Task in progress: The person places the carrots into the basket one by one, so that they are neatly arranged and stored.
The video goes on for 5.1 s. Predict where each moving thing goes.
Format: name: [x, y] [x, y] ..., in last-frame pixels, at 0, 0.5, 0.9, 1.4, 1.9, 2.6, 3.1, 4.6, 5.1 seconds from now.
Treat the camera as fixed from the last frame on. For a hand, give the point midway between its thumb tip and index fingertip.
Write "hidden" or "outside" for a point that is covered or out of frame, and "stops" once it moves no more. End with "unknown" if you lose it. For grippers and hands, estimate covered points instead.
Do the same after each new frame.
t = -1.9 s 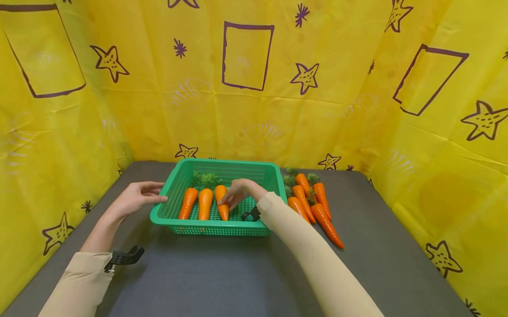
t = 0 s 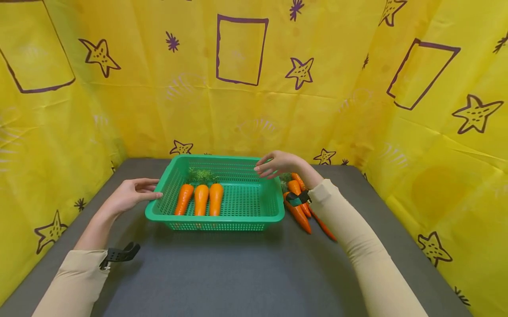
orange toy carrot: [317, 191] [317, 191] [317, 191] [317, 191] [317, 191] [317, 192] [322, 190] [304, 170] [284, 165]
right hand: [253, 169] [283, 165] [306, 170] [322, 181] [317, 191] [315, 191] [321, 189] [301, 166] [283, 161]

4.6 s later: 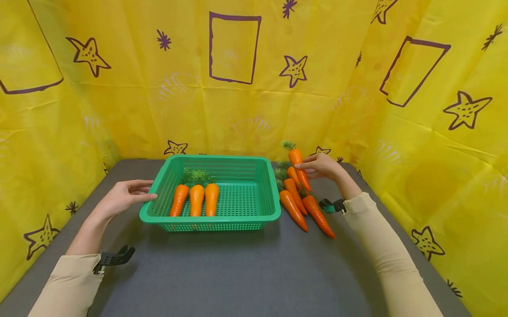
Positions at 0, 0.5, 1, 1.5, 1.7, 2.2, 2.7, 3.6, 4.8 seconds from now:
orange toy carrot: [299, 168] [280, 164] [258, 166] [240, 176] [236, 180] [228, 189] [225, 194] [227, 200] [223, 200]
right hand: [297, 165] [278, 160] [254, 162] [237, 173] [232, 178] [224, 188] [223, 190] [229, 188] [222, 199]

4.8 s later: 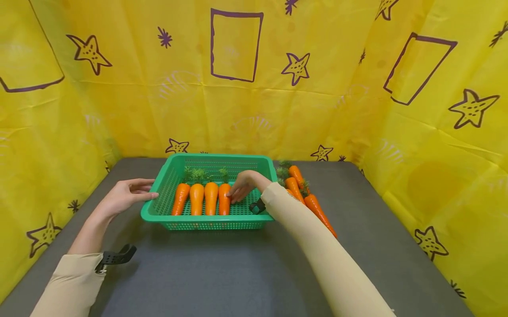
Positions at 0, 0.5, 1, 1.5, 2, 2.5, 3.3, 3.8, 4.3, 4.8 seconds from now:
orange toy carrot: [317, 210] [317, 210] [317, 210] [317, 210] [317, 210] [317, 210] [317, 210] [322, 216] [322, 210] [321, 195]
right hand: [224, 198] [234, 184] [250, 171] [275, 168] [303, 176] [319, 190] [316, 210] [315, 210] [318, 203] [318, 189]

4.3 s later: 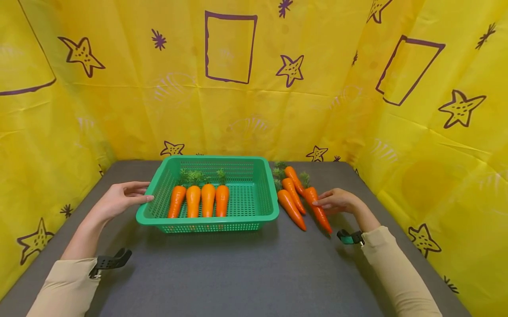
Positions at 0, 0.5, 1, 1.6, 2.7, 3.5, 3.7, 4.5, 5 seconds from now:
orange toy carrot: [317, 209] [315, 194] [304, 183] [280, 174] [240, 185] [234, 195] [234, 196] [235, 200] [235, 201]
right hand: [314, 203] [314, 189] [301, 179] [276, 172] [237, 179] [231, 189] [233, 190] [236, 193] [241, 190]

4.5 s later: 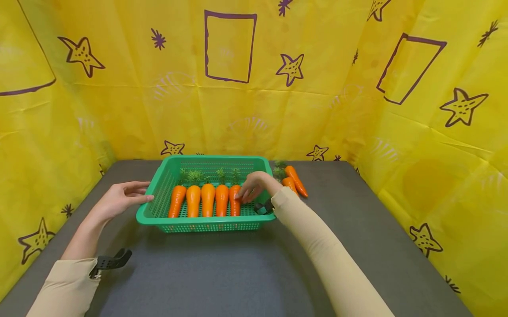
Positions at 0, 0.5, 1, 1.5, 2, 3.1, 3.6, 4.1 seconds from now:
right hand: [236, 192] [241, 190] [249, 174] [270, 163] [291, 170] [297, 184] stops

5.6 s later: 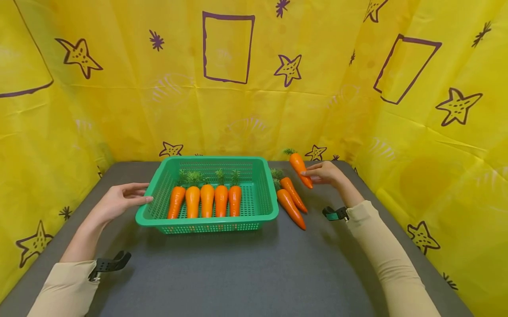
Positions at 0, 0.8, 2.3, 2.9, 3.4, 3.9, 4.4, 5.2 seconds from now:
orange toy carrot: [300, 169] [291, 165] [244, 181] [244, 190] [246, 196] [250, 199] stops
right hand: [303, 172] [291, 169] [240, 189] [242, 195] [243, 197] [248, 191] [256, 179] [279, 174]

